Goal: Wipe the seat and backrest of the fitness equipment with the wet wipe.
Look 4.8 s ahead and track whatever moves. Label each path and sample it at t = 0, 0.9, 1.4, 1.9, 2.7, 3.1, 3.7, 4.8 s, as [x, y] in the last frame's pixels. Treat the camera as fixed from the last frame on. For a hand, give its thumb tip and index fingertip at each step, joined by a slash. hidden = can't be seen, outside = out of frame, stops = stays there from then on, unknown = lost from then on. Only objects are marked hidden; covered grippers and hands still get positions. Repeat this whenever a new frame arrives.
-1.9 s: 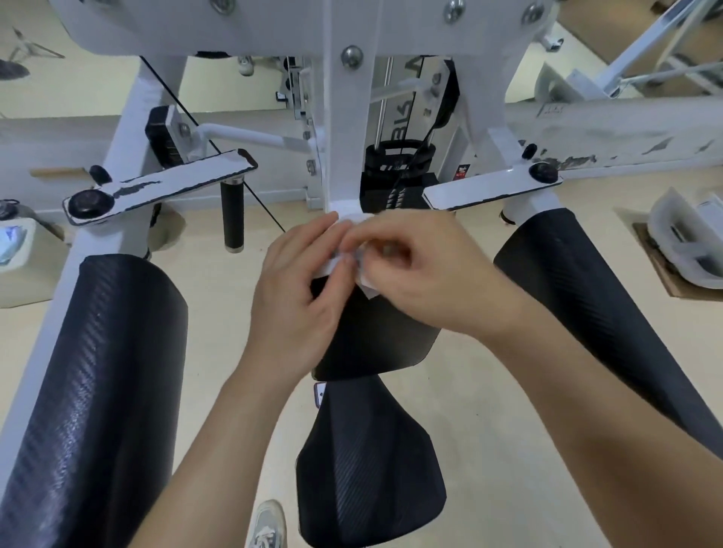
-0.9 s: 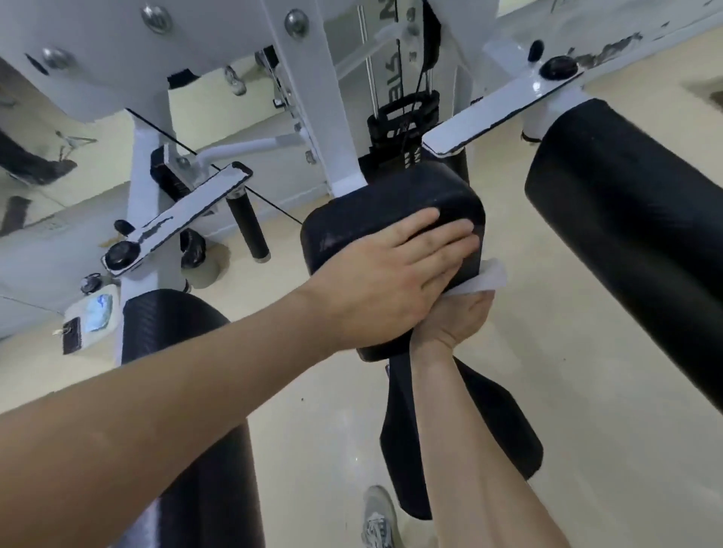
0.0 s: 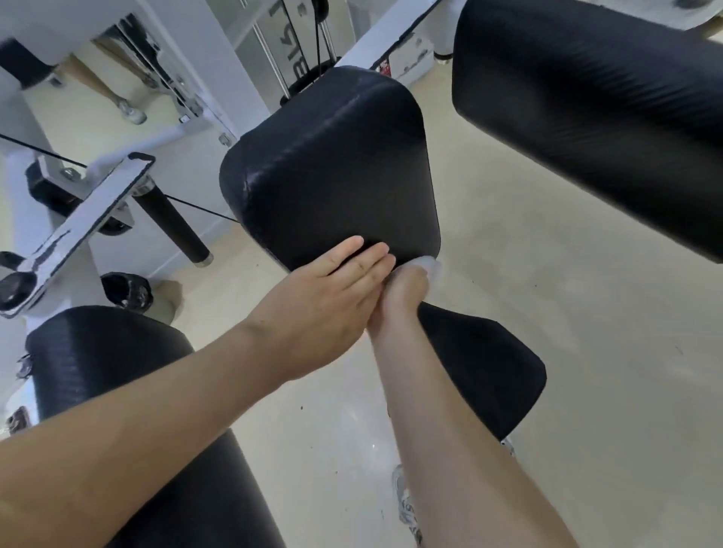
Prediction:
white wet wipe: [423, 269] [482, 360] [447, 383] [458, 433] [448, 404] [409, 313] [429, 343] [445, 407]
left hand: [362, 301]/[385, 258] [443, 362]/[444, 345] [439, 432]/[422, 403] [435, 474]/[423, 454] [464, 395]/[431, 377] [420, 304]/[392, 289] [436, 317]/[396, 318] [458, 394]/[430, 374]
right hand: [418, 258]/[391, 234] [498, 330]/[498, 302] [431, 410]/[417, 380] [441, 466]/[436, 421] [477, 352]/[473, 329] [480, 348]/[473, 329] [486, 346]/[477, 329] [495, 377]/[481, 355]

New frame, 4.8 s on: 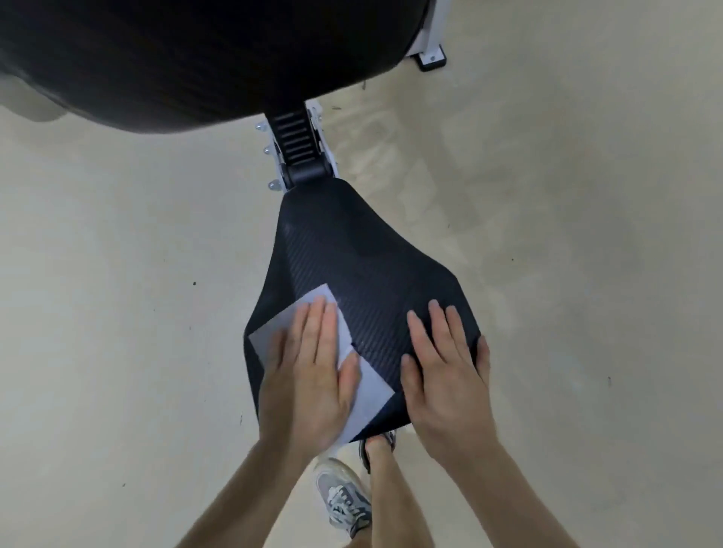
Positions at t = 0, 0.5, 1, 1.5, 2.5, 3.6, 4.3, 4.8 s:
white wet wipe: [322, 364] [367, 346] [379, 289] [366, 254] [425, 371] [341, 419] [291, 334] [504, 398]
left hand: [348, 353]/[325, 311] [362, 324]/[358, 281] [246, 353]/[236, 328] [251, 348]/[238, 324] [330, 417]/[356, 370] [291, 420]/[298, 432] [292, 346]/[262, 317] [500, 415]/[532, 436]
right hand: [409, 354]/[408, 315] [379, 359]/[374, 315] [331, 278]/[341, 239] [337, 227]/[357, 194] [395, 346]/[420, 312] [315, 440]/[357, 409] [401, 426]/[418, 366] [525, 424]/[521, 394]

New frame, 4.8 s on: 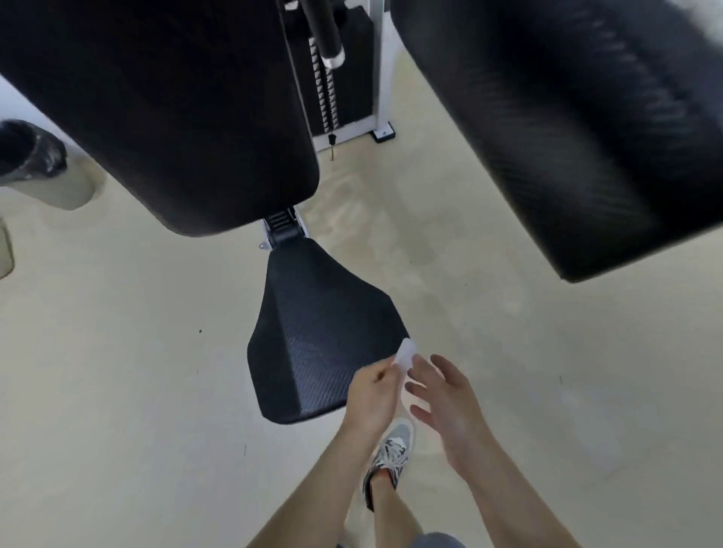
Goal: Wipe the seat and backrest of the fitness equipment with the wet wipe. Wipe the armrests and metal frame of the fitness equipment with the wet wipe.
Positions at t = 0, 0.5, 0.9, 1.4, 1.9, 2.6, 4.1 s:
white wet wipe: [403, 355] [409, 365] [482, 82] [494, 11] outside outside outside
left hand: [401, 365]/[420, 375] [382, 297]/[416, 297] [341, 35]/[385, 32] [437, 94]/[446, 51] [452, 26]/outside outside outside
right hand: [409, 363]/[417, 354] [427, 281]/[428, 297] outside [500, 11]/outside [470, 26]/[433, 26] outside outside

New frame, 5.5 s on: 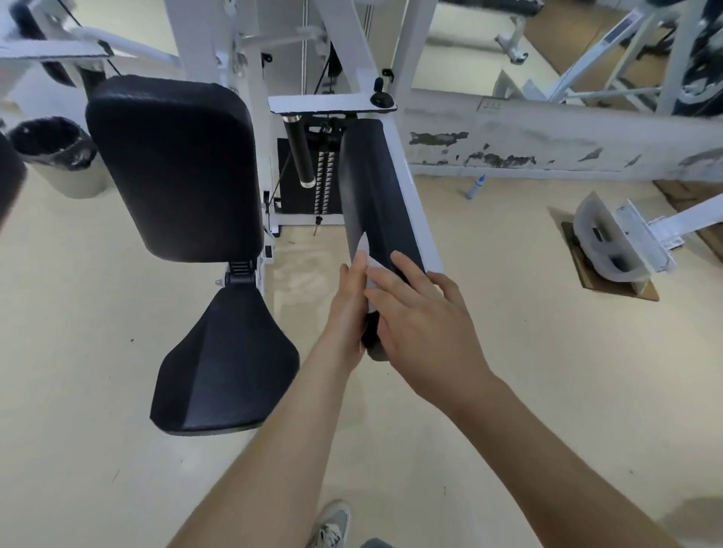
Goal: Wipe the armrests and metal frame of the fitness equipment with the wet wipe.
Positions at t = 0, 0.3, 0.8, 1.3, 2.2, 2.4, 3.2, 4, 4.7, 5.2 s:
white wet wipe: [368, 269] [381, 324] [379, 188] [375, 155] [379, 184] [388, 208] [381, 120] [363, 111] [341, 216] [415, 301]
left hand: [375, 247]/[376, 265] [377, 277]/[371, 283] [402, 185]/[363, 140] [380, 131]/[348, 123] [396, 169]/[407, 171] [413, 199]/[418, 195] [366, 152]/[378, 133] [333, 149]/[341, 143] [366, 195]/[371, 216] [410, 252]/[425, 266]
right hand: [390, 313]/[373, 297] [397, 298]/[378, 295] [399, 202]/[387, 190] [384, 199]/[396, 165] [410, 219]/[403, 196] [434, 221]/[424, 198] [377, 136]/[384, 123] [337, 144]/[346, 108] [383, 203]/[377, 171] [471, 282]/[470, 233]

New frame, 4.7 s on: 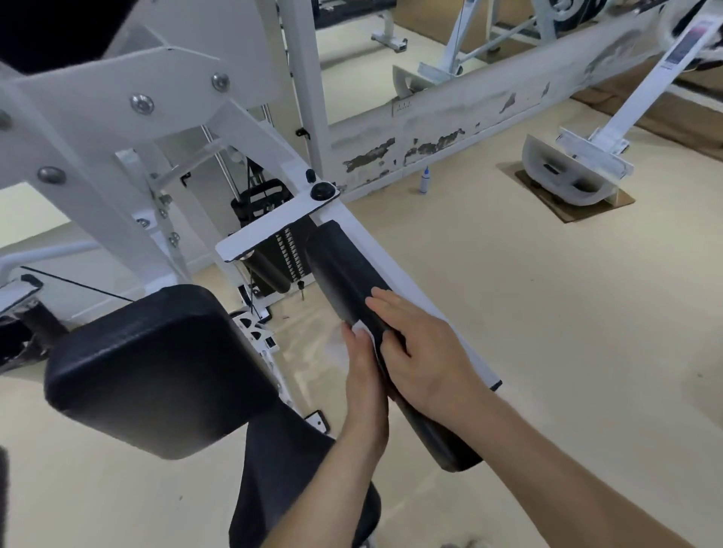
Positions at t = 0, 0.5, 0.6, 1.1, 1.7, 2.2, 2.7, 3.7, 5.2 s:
white wet wipe: [348, 342] [489, 450] [553, 451] [499, 363] [432, 336] [381, 270] [342, 224] [360, 243] [435, 357]
left hand: [365, 321]/[372, 318] [460, 407]/[477, 400] [511, 389]/[523, 387] [473, 338]/[469, 337] [406, 309]/[375, 271] [410, 303]/[375, 260] [378, 265]/[360, 237] [379, 273]/[359, 245] [434, 353]/[423, 322]
right hand: [389, 327]/[365, 292] [544, 422]/[508, 354] [587, 426]/[522, 377] [501, 326]/[481, 304] [422, 331]/[395, 305] [396, 301]/[372, 271] [353, 235]/[332, 227] [353, 255]/[362, 253] [435, 344]/[406, 314]

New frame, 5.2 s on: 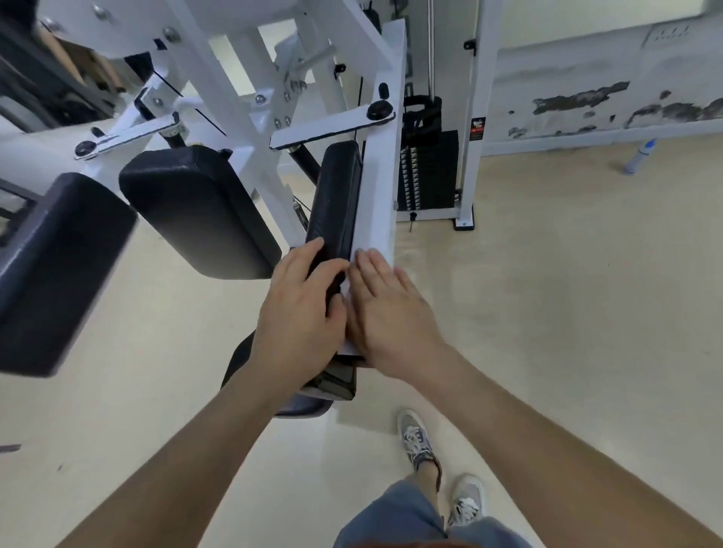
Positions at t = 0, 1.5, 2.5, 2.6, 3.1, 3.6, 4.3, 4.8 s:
white wet wipe: [352, 305] [315, 129] [291, 142] [297, 136] [299, 143] [315, 131] [351, 117] [373, 96]
left hand: [331, 294]/[343, 265] [315, 136]/[307, 123] [284, 150]/[284, 134] [300, 147]/[297, 138] [281, 150]/[274, 139] [294, 144]/[296, 121] [348, 114]/[352, 117] [372, 87]/[376, 95]
right hand: [352, 292]/[358, 256] [339, 140]/[313, 130] [295, 139]/[279, 134] [317, 135]/[301, 126] [317, 119]/[307, 125] [359, 92]/[339, 89] [402, 98]/[378, 82] [383, 90]/[373, 86]

